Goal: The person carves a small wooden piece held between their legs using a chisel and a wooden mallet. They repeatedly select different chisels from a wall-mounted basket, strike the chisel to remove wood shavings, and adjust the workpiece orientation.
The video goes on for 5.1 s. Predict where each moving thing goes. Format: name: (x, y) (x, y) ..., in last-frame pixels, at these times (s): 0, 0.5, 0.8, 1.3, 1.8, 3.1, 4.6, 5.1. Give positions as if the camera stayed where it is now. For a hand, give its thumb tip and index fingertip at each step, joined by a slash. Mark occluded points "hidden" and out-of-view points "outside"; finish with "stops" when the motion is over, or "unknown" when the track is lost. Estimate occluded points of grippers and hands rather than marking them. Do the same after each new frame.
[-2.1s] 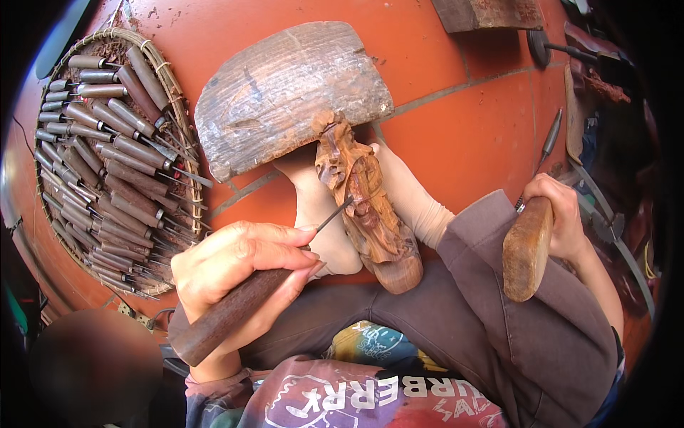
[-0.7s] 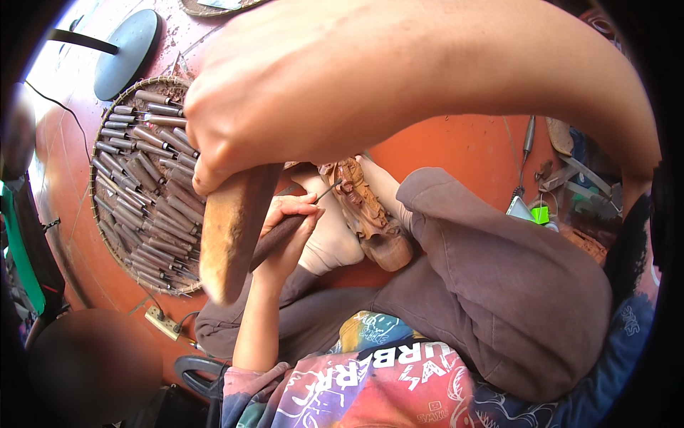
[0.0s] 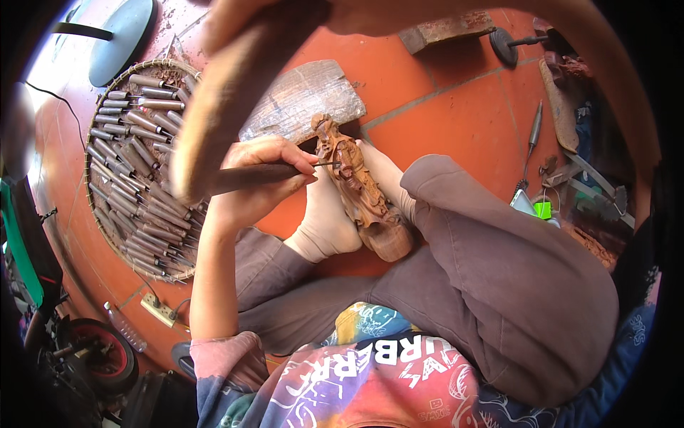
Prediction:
wooden mallet: (244, 80) (516, 204) (530, 221) (521, 224) (519, 227) (489, 212) (479, 204) (476, 201)
wooden-handled chisel: (273, 172) (363, 252) (378, 225) (366, 222) (360, 219) (346, 233) hidden hidden
left hand: (307, 179)/(305, 174) (365, 246)/(369, 207) (439, 296)/(434, 262) (406, 272)/(387, 258) (385, 268)/(380, 258) (414, 272)/(377, 259) (159, 226)/(165, 243) (180, 219)/(185, 240)
right hand: (327, 145)/(280, 121) (508, 185)/(491, 157) (518, 223)/(517, 200) (513, 226)/(507, 200) (501, 190)/(506, 195) (489, 206)/(484, 199) (492, 194)/(477, 186) (489, 193)/(476, 185)

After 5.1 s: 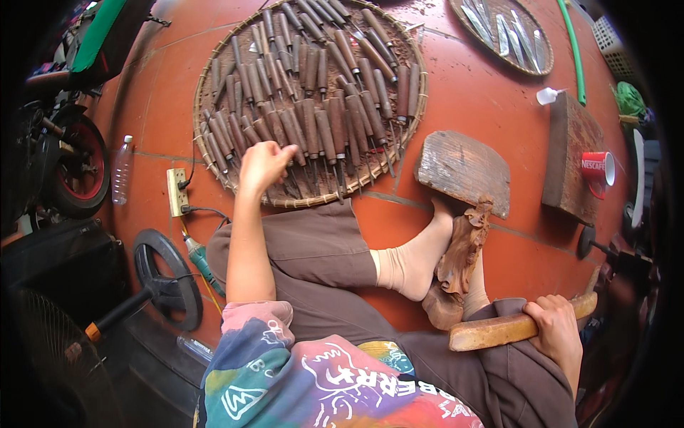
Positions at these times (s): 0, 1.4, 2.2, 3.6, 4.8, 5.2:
wooden-handled chisel: hidden hidden hidden hidden (278, 156) (279, 185)
left hand: (295, 147)/(280, 166) (386, 275)/(373, 264) (384, 273)/(369, 263) (390, 266)/(372, 261) (291, 156)/(289, 162) (313, 190)/(305, 199)

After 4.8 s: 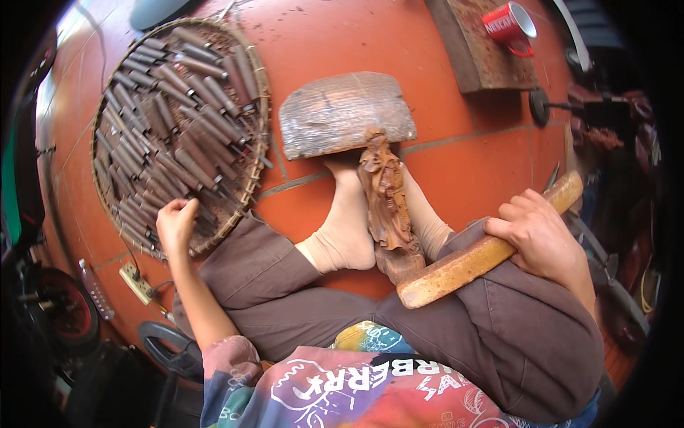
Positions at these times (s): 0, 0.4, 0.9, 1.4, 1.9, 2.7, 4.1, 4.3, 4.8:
wooden mallet: (494, 248) (496, 255) (535, 283) (517, 276) (506, 278) (503, 279) (428, 329) (430, 316) (447, 321)
wooden-handled chisel: (180, 209) (175, 246) (417, 250) (387, 258) (364, 238) (356, 235) (341, 244) (348, 241) (365, 243)
left hand: (189, 201)/(193, 207) (207, 230)/(207, 241) (445, 319)/(460, 298) (397, 332)/(391, 303) (358, 293)/(357, 289) (336, 278)/(338, 278) (331, 270)/(327, 274) (334, 269)/(331, 273) (365, 270)/(354, 275)
right hand: (512, 243)/(501, 239) (510, 246)/(506, 239) (527, 263)/(530, 252) (515, 270)/(512, 254) (507, 273)/(504, 254) (504, 267)/(500, 252) (481, 285)/(454, 277) (488, 287)/(454, 276) (506, 292)/(470, 282)

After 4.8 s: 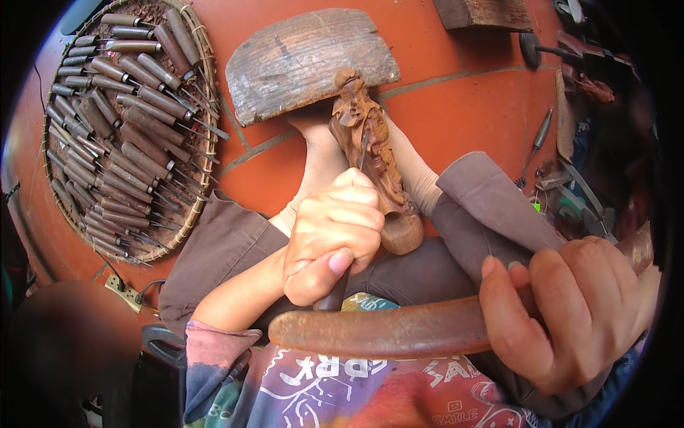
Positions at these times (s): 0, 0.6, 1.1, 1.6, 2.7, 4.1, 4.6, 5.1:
wooden mallet: (465, 324) (527, 308) (538, 256) (546, 240) (541, 246) (546, 240) (546, 200) (564, 212)
wooden-handled chisel: (347, 225) (378, 220) (399, 210) (408, 200) (417, 211) (428, 193) (452, 178) (465, 200)
left hand: (353, 267)/(340, 264) (407, 275)/(384, 267) (430, 268)/(413, 254) (452, 249)/(433, 240) (483, 255)/(448, 245) (494, 225)/(462, 228) (502, 172)/(479, 187) (540, 252)/(490, 234)
right hand: (533, 279)/(496, 279) (553, 220)/(533, 245) (555, 194)/(552, 213) (551, 208)/(554, 194) (539, 215)/(543, 205) (535, 178)/(546, 174) (533, 152)/(544, 150) (523, 176)/(534, 161)

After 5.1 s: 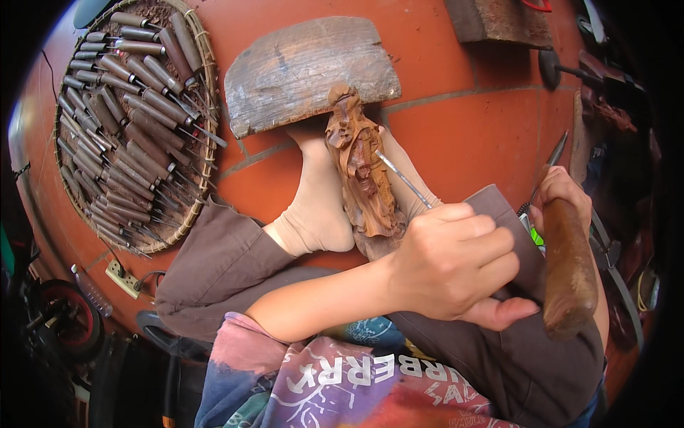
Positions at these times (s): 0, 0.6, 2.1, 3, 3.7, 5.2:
wooden mallet: (566, 251) (534, 269) (545, 268) (544, 271) (538, 263) (542, 239)
wooden-handled chisel: (454, 235) (412, 232) (421, 222) (428, 214) (413, 225) (445, 194)
left hand: (526, 300)/(476, 275) (469, 287)/(434, 271) (490, 266)/(449, 260) (493, 241)/(457, 245) (484, 278)/(441, 266) (523, 228)/(474, 225)
right hand: (529, 208)/(541, 194) (523, 222)/(534, 218) (519, 218)/(534, 211) (525, 205)/(530, 193) (523, 214)/(528, 199) (519, 201)/(530, 189)

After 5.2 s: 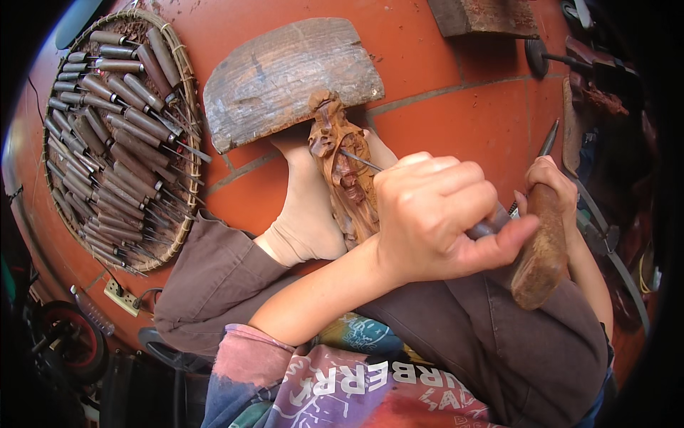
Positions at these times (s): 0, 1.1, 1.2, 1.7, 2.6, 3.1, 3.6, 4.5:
wooden mallet: (542, 235) (543, 268) (535, 257) (533, 271) (536, 271) (528, 212) (489, 165) (479, 178)
wooden-handled chisel: (438, 198) (429, 209) (441, 204) (392, 224) (410, 223) (431, 293) (358, 163) (312, 146)
left hand: (521, 229)/(470, 229) (493, 225)/(458, 230) (511, 218)/(470, 219) (464, 282)/(423, 266) (481, 289)/(437, 255) (491, 325)/(479, 290) (404, 219)/(387, 142) (370, 230)/(333, 113)
right hand: (517, 198)/(528, 184) (515, 213)/(524, 196) (514, 212)/(522, 194) (511, 225)/(518, 200) (514, 224)/(518, 202) (523, 219)/(517, 181) (514, 203)/(500, 161) (508, 209)/(495, 173)

